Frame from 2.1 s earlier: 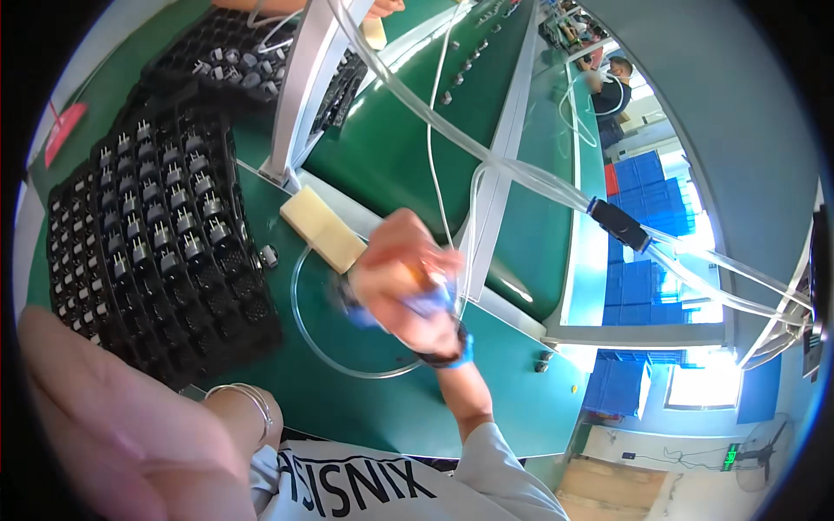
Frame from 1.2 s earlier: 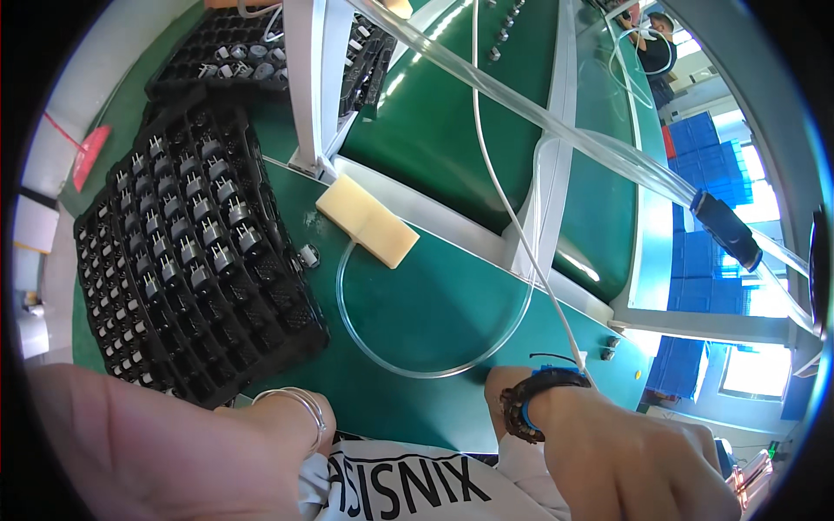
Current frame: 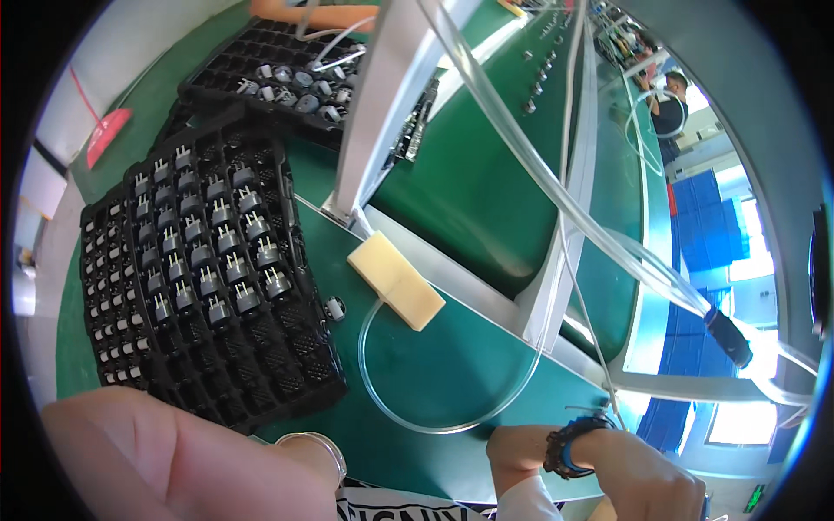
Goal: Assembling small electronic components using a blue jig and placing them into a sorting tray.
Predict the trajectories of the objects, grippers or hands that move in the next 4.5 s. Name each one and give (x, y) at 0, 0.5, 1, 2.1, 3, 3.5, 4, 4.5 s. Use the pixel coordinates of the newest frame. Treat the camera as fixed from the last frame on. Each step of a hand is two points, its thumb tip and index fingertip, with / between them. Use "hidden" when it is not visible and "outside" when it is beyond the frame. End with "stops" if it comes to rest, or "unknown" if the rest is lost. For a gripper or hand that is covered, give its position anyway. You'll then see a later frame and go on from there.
blue and orange jig: (708, 508) (726, 500) (715, 510) (422, 267) (420, 268) (421, 275) stops
grey two-pin plug: hidden hidden hidden (364, 456) (359, 446) (393, 420) (411, 385) (405, 398)
left hand: (149, 404)/(112, 333) (228, 482)/(207, 465) unknown
right hand: outside outside outside (403, 272)/(417, 254) (399, 276)/(414, 252) (398, 305)/(425, 238) (446, 308)/(448, 261) (455, 329)/(462, 296)

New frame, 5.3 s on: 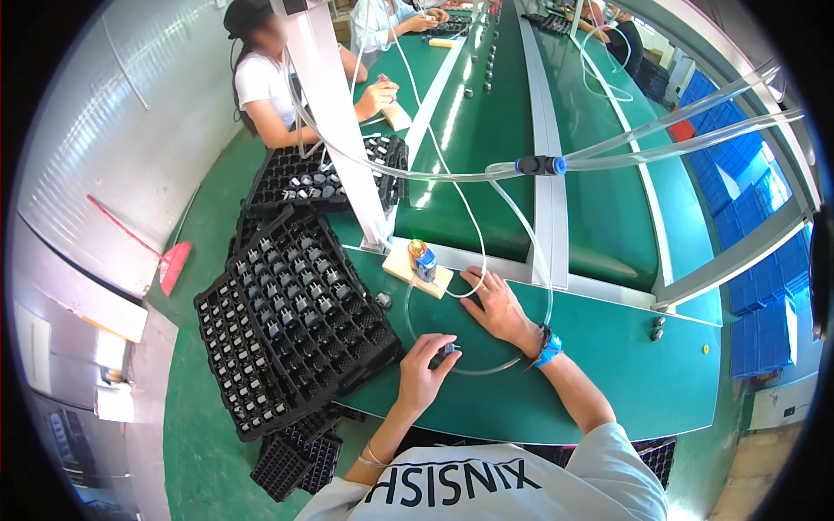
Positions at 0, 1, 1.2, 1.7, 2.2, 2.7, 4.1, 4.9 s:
blue and orange jig: (422, 260) (422, 260) (422, 260) (423, 258) (476, 171) (474, 179) (444, 313) (423, 260)
grey two-pin plug: (447, 350) (438, 336) (438, 342) (442, 343) (442, 342) (434, 356) (423, 337) hidden
left hand: (456, 353)/(452, 338) (439, 345)/(442, 326) (444, 348)/(441, 334) (444, 348)/(440, 332) (451, 348)/(448, 334) (444, 361)/(437, 344) (405, 353)/(387, 330) (343, 293)/(339, 284)
right hand: (468, 302)/(468, 274) (472, 301)/(469, 274) (478, 293)/(472, 273) (431, 284)/(429, 238) (459, 179)/(467, 167) (460, 181)/(463, 171) (446, 297)/(426, 294) (415, 281)/(422, 241)

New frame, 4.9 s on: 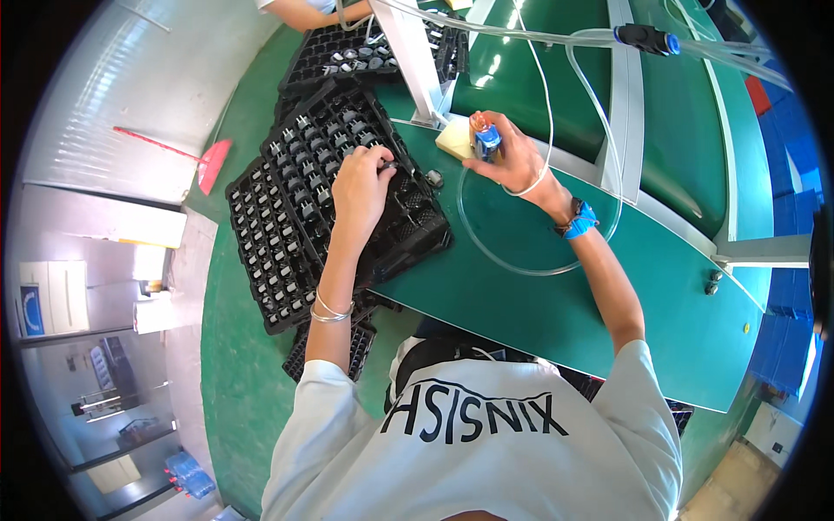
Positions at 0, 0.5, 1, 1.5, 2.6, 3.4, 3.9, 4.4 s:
blue and orange jig: (485, 138) (517, 108) (551, 66) (476, 206) (489, 138) (551, 68) (468, 194) (472, 206)
grey two-pin plug: (386, 164) (425, 232) (416, 254) (441, 242) hidden hidden (527, 57) (527, 57)
grey two-pin plug: (344, 196) (344, 196) (344, 196) (344, 196) (342, 188) (393, 246) (432, 238) (443, 235)
left hand: (389, 171)/(386, 160) (409, 236)/(416, 220) (422, 265)/(412, 241) (446, 259)/(435, 231) (333, 190)/(337, 182) (394, 253)/(387, 231) (436, 253)/(427, 227) (449, 254)/(439, 229)
right hand: (473, 162)/(485, 119) (498, 107)/(503, 93) (539, 69)/(549, 58) (472, 189)/(447, 198) (476, 165)/(488, 118) (539, 69)/(553, 57) (461, 185)/(438, 184) (468, 193)/(443, 205)

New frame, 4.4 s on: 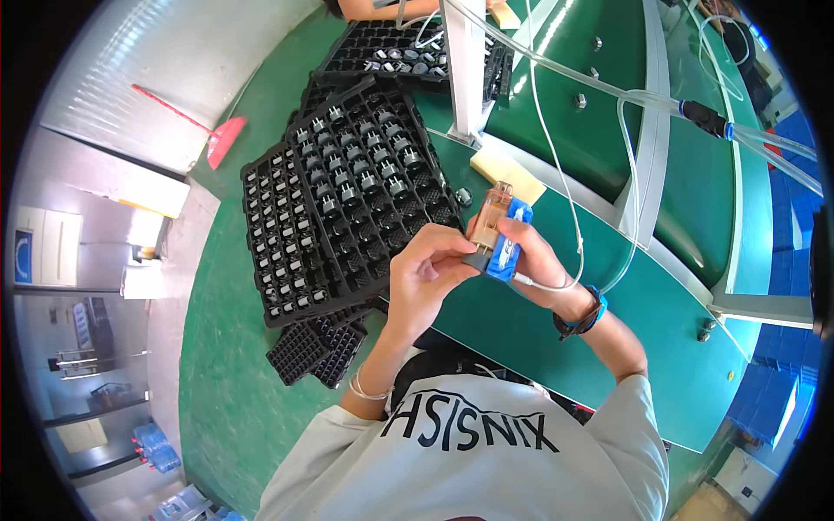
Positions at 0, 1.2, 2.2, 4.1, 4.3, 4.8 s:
blue and orange jig: (502, 231) (525, 163) (521, 164) (543, 175) (537, 158) (520, 160)
grey two-pin plug: (477, 258) hidden hidden (588, 101) stops
grey two-pin plug: (396, 186) (436, 214) (523, 294) (516, 191) (517, 172) hidden
left hand: (475, 275)/(470, 250) (425, 214)/(430, 199) (515, 293)/(525, 283) (425, 222)/(414, 198) (340, 151)/(336, 136) (338, 116)/(336, 107)
right hand: (503, 219)/(473, 225) (508, 183)/(526, 145) (507, 179)/(526, 150) (529, 186)/(522, 173) (531, 165)/(535, 146) (507, 181)/(522, 141)

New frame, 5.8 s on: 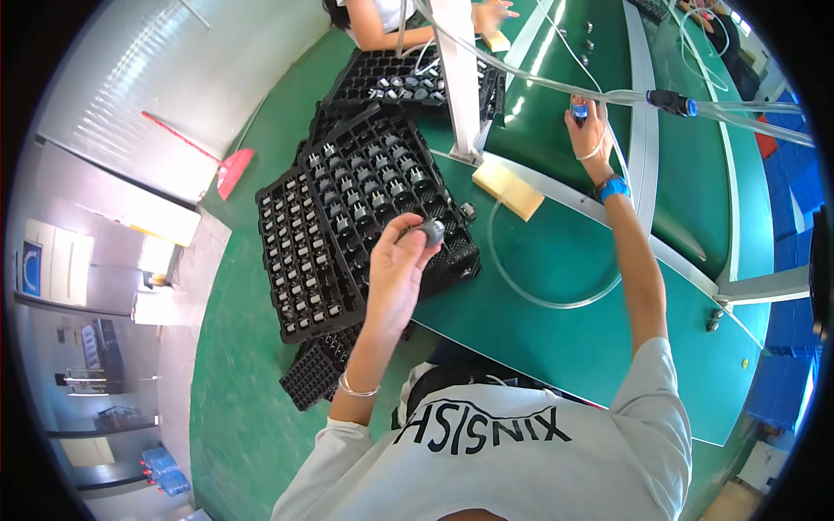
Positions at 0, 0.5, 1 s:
blue and orange jig: (579, 111) (507, 215) (532, 174)
grey two-pin plug: (429, 233) (482, 250) (507, 190)
left hand: (417, 233)/(420, 217) (477, 260)/(475, 240) (399, 205)/(390, 181)
right hand: (568, 111)/(582, 99) (506, 205)/(480, 209) (523, 180)/(512, 164)

